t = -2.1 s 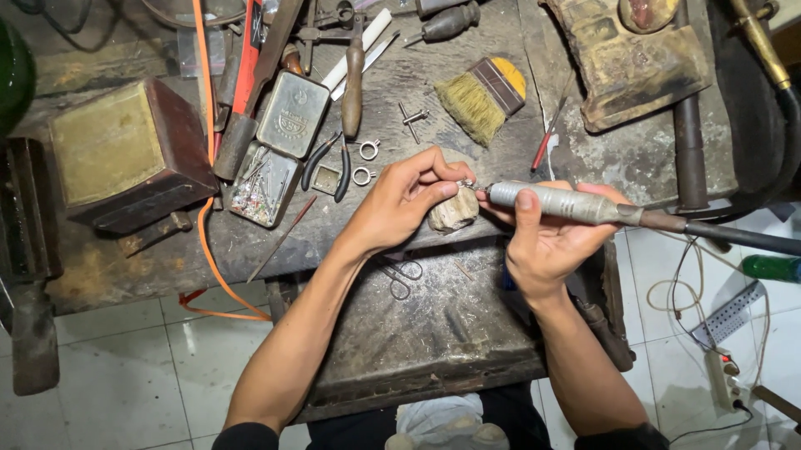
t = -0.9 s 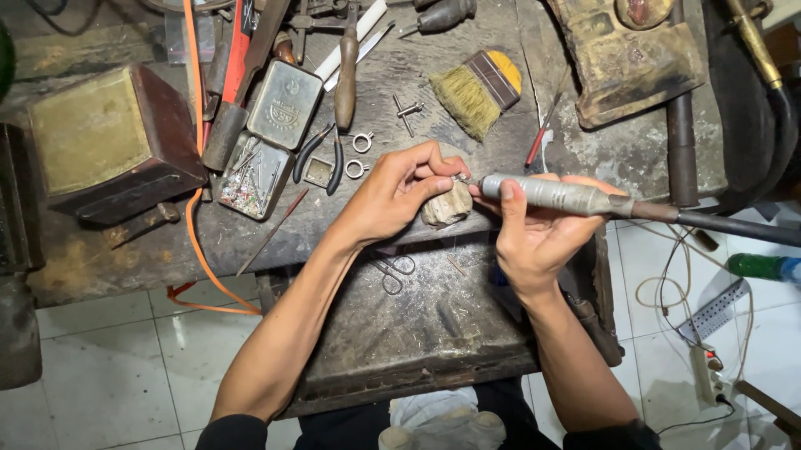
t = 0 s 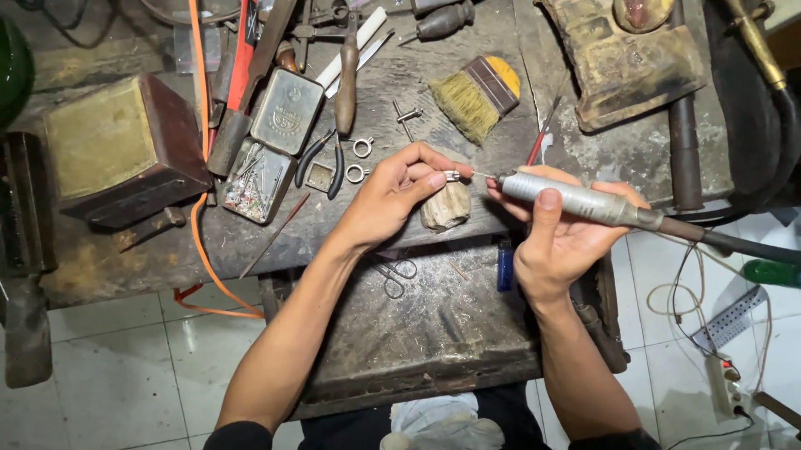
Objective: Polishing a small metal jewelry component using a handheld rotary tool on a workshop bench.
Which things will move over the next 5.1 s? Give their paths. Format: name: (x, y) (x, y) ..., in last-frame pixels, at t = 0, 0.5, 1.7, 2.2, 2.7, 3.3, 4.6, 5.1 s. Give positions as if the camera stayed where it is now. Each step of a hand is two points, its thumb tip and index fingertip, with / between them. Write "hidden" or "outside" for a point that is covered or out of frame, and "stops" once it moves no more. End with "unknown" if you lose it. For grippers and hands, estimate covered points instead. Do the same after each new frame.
silver rotary tool handpiece: (576, 200) (565, 199) (551, 189) (553, 190) (566, 201) (552, 203) (559, 209) (548, 206)
left hand: (445, 177)/(456, 163) (450, 187)/(453, 172) (448, 186)/(447, 181) stops
right hand: (550, 181)/(593, 181) (534, 182)/(579, 178) (507, 173)/(554, 169) (515, 174)/(549, 170) (536, 176)/(573, 174) (519, 180)/(556, 179) (522, 184)/(555, 184) (508, 184)/(540, 186)

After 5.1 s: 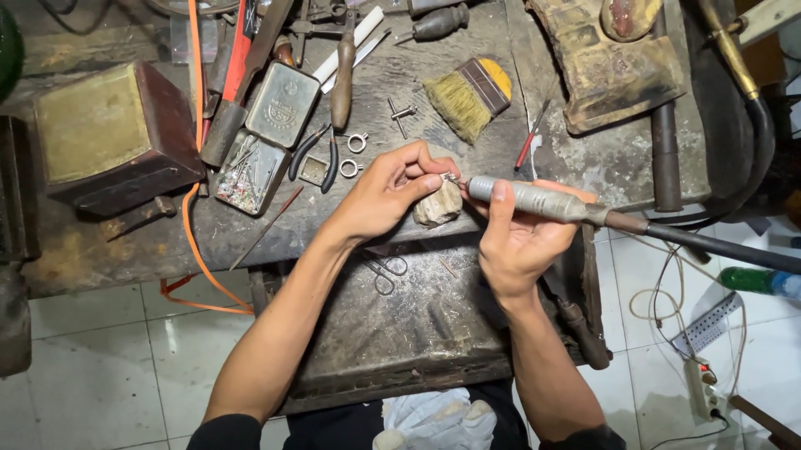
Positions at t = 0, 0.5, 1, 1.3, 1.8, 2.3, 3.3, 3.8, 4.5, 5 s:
silver rotary tool handpiece: (538, 200) (534, 197) (533, 198) (546, 205) (551, 207) (543, 199) (532, 199) (557, 198) (479, 171) (450, 36)
small silver ring: (448, 176) (448, 177) (448, 176) (447, 176) (441, 168) (448, 176) (449, 176) (446, 176) (433, 171) (423, 167)
left hand: (441, 181)/(441, 176) (441, 182)/(442, 175) (441, 182)/(442, 177) (439, 177)/(445, 171) (437, 168)/(446, 157) (442, 179)/(449, 165) (443, 181)/(444, 173) (437, 179)/(445, 167) (432, 176)/(429, 163) (423, 173)/(425, 149)
right hand: (500, 178)/(531, 182) (487, 186)/(523, 190) (480, 183)/(518, 189) (507, 183)/(545, 185) (532, 186)/(567, 188) (508, 175)/(542, 177) (483, 183)/(523, 184) (531, 176)/(566, 179) (438, 154)/(486, 148) (422, 26)/(443, 20)

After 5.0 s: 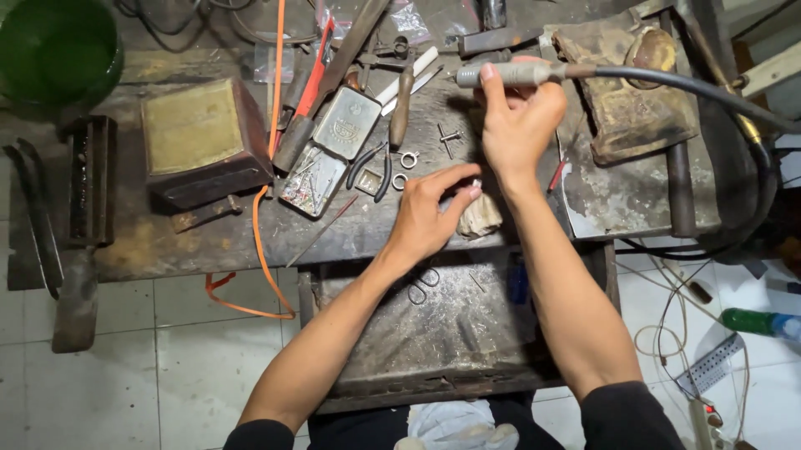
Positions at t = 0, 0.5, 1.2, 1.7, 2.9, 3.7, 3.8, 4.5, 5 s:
silver rotary tool handpiece: (511, 75) (505, 54) (601, 188) (591, 207) (574, 206) (575, 205) (574, 203) (570, 197) (567, 196)
small silver ring: (476, 184) (476, 184) (489, 191) stops
left hand: (476, 188)/(478, 168) (476, 190)/(481, 170) (480, 196)/(495, 184) (487, 194)/(492, 182) (488, 195)/(488, 186) (490, 194)/(488, 190) (490, 194)/(487, 190) (494, 197)/(491, 196) (494, 197)/(490, 198)
right hand: (488, 65)/(505, 62) (486, 45)/(505, 47) (585, 179)/(619, 175) (570, 193)/(599, 189) (551, 194)/(588, 192) (549, 193)/(587, 191) (553, 191)/(590, 191) (535, 189)/(579, 187) (537, 191)/(581, 189)

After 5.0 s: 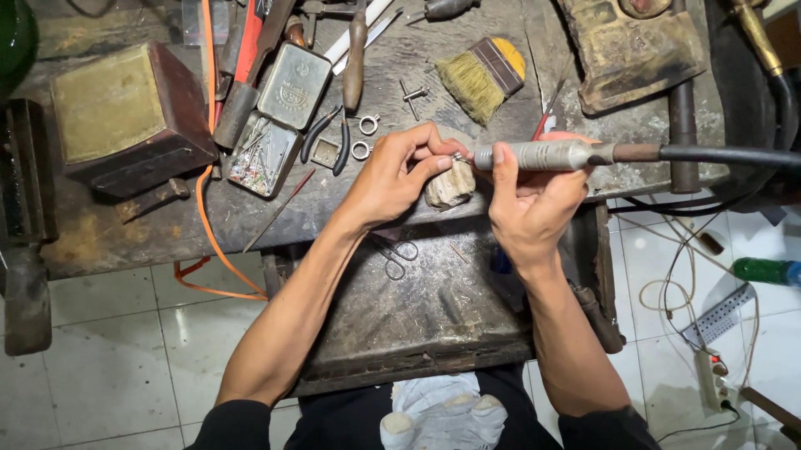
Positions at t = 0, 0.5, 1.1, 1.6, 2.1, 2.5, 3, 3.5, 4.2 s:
left hand: (458, 162)/(453, 163) (458, 162)/(455, 159) (447, 150)/(456, 138) (450, 160)/(450, 154) (451, 158)/(451, 153) (453, 160)/(452, 155) (453, 160)/(452, 155) (450, 160)/(450, 153) (446, 155)/(458, 139)
right hand: (507, 151)/(557, 145) (504, 149)/(553, 144) (518, 147)/(558, 149) (512, 143)/(556, 141) (486, 136)/(543, 131) (489, 136)/(546, 123) (491, 138)/(546, 124) (510, 136)/(563, 131) (517, 143)/(561, 143)

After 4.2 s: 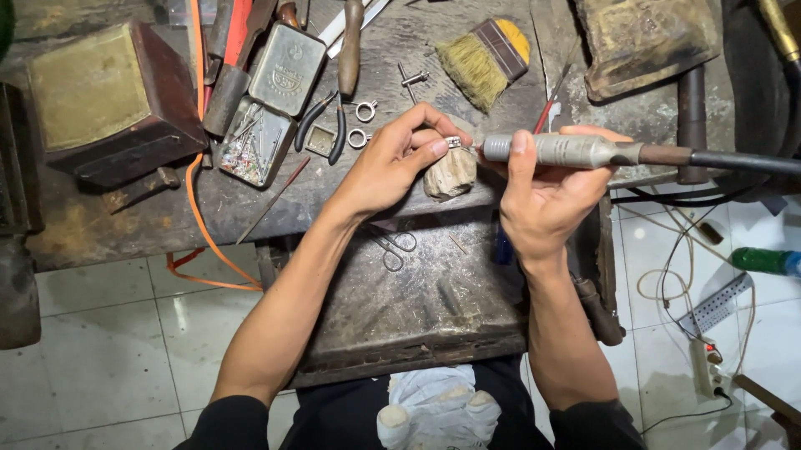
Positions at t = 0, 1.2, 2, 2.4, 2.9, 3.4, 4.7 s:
silver rotary tool handpiece: (558, 150) (551, 146) (546, 146) (575, 151) (564, 35) outside (566, 132)
small silver ring: (453, 143) (459, 144) (460, 145) (455, 144) (451, 141) (432, 120) (441, 129)
left hand: (446, 143)/(459, 127) (452, 150)/(451, 144) (454, 151)/(451, 146) (448, 146)/(456, 136) (444, 142)/(450, 140) (424, 118)/(433, 104) (450, 143)/(440, 96)
right hand: (521, 132)/(568, 131) (502, 137)/(557, 136) (505, 136)/(543, 138) (537, 130)/(577, 129) (541, 21)/(576, 18) outside (562, 128)/(596, 106)

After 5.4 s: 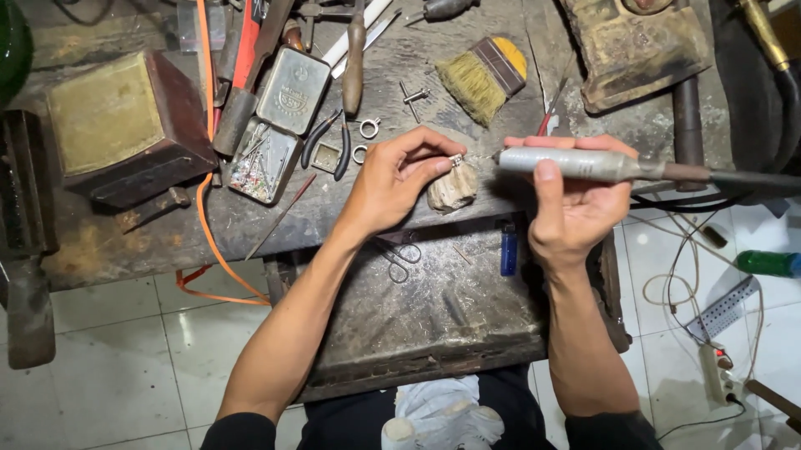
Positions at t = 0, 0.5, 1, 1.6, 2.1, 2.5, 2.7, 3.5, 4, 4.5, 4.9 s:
silver rotary tool handpiece: (573, 164) (558, 166) (557, 166) (553, 161) (552, 162) (550, 161) (549, 160) (567, 168) (554, 172) (549, 172) (533, 180)
right hand: (537, 155)/(577, 140) (516, 156)/(551, 146) (514, 154)/(546, 143) (504, 157)/(538, 142) (497, 158)/(538, 140) (492, 162)/(539, 142) (495, 162)/(538, 142) (517, 153)/(551, 141) (503, 155)/(537, 145) (498, 158)/(534, 141) (488, 166)/(528, 157)

